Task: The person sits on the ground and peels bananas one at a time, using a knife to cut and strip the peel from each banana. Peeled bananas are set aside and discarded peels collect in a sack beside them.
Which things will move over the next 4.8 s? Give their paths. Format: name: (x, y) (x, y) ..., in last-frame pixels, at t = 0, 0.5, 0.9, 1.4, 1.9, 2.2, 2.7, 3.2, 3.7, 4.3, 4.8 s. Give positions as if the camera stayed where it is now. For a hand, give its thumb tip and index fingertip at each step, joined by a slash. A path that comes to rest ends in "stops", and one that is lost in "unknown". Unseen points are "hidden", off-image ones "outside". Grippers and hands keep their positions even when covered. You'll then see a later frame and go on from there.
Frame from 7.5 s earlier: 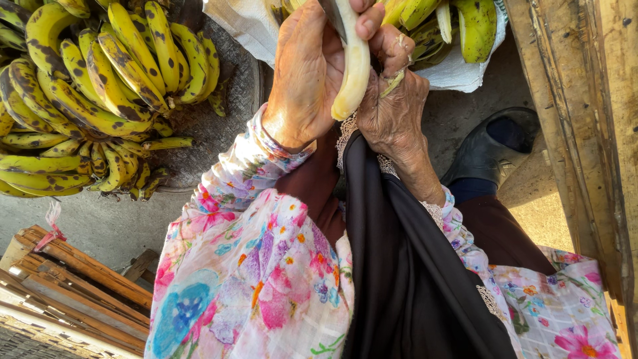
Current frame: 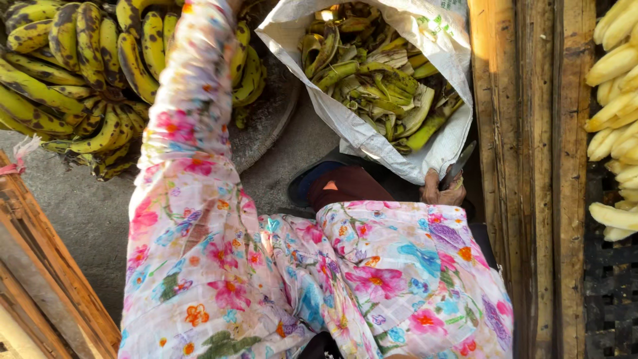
knife: (460, 164) (460, 167) (459, 164) (465, 169) (458, 160) (462, 153) (452, 113) (429, 105) (401, 103) (394, 104) (423, 117)
banana: hidden hidden hidden hidden (255, 24) (247, 65) (379, 100) (385, 96) (386, 105) (377, 110) (383, 132)
right hand: (426, 166)/(443, 159) (435, 162)/(452, 164) (430, 157)/(438, 159) (439, 164)/(457, 163) (438, 165)/(446, 167) (445, 169)/(458, 168) (397, 113)/(401, 92) (426, 135)/(430, 95) (400, 129)/(427, 102) (395, 131)/(418, 112) (430, 137)/(415, 125)

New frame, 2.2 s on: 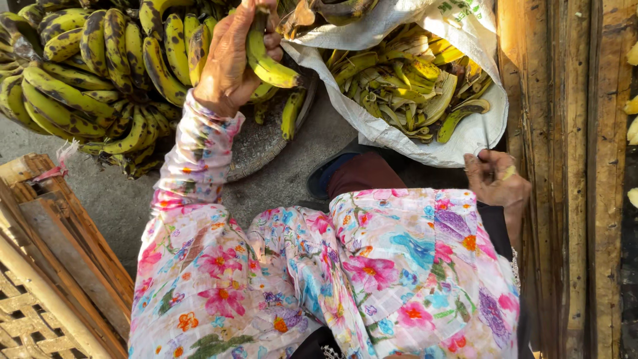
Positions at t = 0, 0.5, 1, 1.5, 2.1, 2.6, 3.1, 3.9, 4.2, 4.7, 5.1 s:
knife: (485, 140) (476, 99) (451, 91) (422, 91) (415, 93) (444, 104) (492, 115) (477, 127) (464, 130) (492, 128) (414, 118)
banana: (265, 60) (399, 90) (404, 85) (406, 94) (397, 99) (403, 121) (357, 25) (414, 99) (412, 105) (393, 76) (402, 68)
banana peel: hidden hidden hidden hidden hidden hidden hidden hidden hidden (478, 104) (462, 92)
left hand: (254, 7)/(271, 16) (378, 104)/(378, 87) (396, 101)/(403, 68) (395, 115)/(398, 83) (399, 109)/(403, 91) (398, 134)/(403, 104) outside (410, 98)/(430, 72) (419, 128)/(440, 73) (398, 70)/(405, 58) (374, 17)/(394, 33)
right hand: (468, 156)/(481, 155) (418, 101)/(421, 80) (448, 123)/(451, 81) (420, 118)/(449, 89) (416, 120)/(440, 99) (452, 124)/(437, 113) (495, 144)/(462, 136) (425, 130)/(427, 130) (420, 128)/(426, 125) (462, 119)/(469, 111) (423, 139)/(421, 122)

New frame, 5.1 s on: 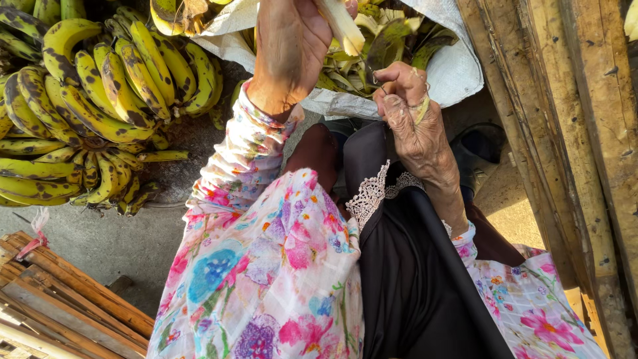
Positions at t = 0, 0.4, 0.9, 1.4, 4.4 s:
knife: (373, 76) (353, 70) (340, 60) (343, 40) (387, 61)
banana: (341, 22) (345, 34) (356, 57) (363, 69) hidden
left hand: outside outside/(329, 1) (318, 1)/(349, 24) (326, 11)/(356, 42) outside
right hand: (388, 96)/(384, 76) (380, 100)/(378, 81) (368, 95)/(376, 77) (372, 85)/(386, 58) (404, 81)/(395, 62)

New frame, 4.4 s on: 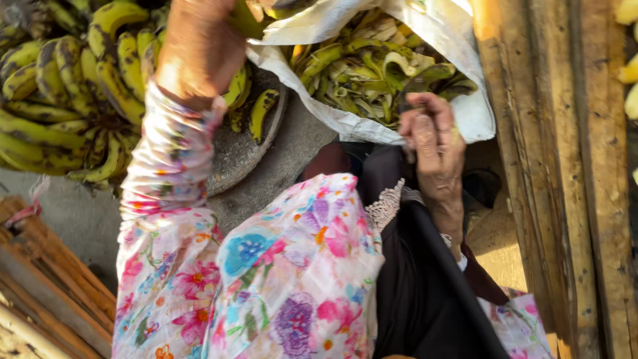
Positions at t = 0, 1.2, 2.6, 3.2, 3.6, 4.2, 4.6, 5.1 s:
knife: (407, 98) (420, 84) (483, 106) (441, 111) (447, 110) (479, 106) (470, 109) (413, 106)
banana: (244, 18) (383, 109) (335, 50) (385, 79) (389, 93) (377, 89) (377, 102) (370, 85)
banana peel: hidden hidden hidden hidden hidden (429, 93) (427, 99) (418, 71)
left hand: outside (357, 153)/(389, 132) (339, 49)/(344, 31) (383, 82)/(389, 65) (391, 111)/(406, 70) (386, 96)/(390, 63) (385, 109)/(400, 65) unknown
right hand: (420, 119)/(414, 100) (423, 117)/(426, 98) (417, 115)/(417, 117) (399, 117)/(401, 100) (398, 116)/(401, 107) (433, 110)/(427, 108) (407, 120)/(415, 119) (416, 120)/(415, 93)

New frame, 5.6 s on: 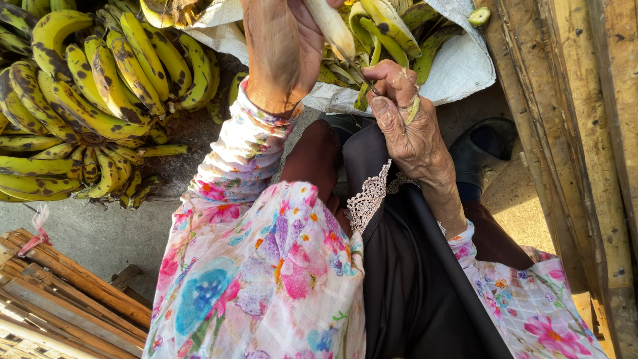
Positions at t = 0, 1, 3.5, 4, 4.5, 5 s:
knife: (359, 72) (347, 42) (454, 11) (456, 16) (393, 63) (350, 42)
banana: (332, 26) (365, 70) hidden hidden hidden hidden
left hand: outside outside/(369, 33) unknown
right hand: (375, 97)/(371, 73) (373, 85)/(384, 60) (444, 64)/(436, 49) (446, 70)/(439, 53) (399, 87)/(386, 49) (362, 83)/(393, 31)

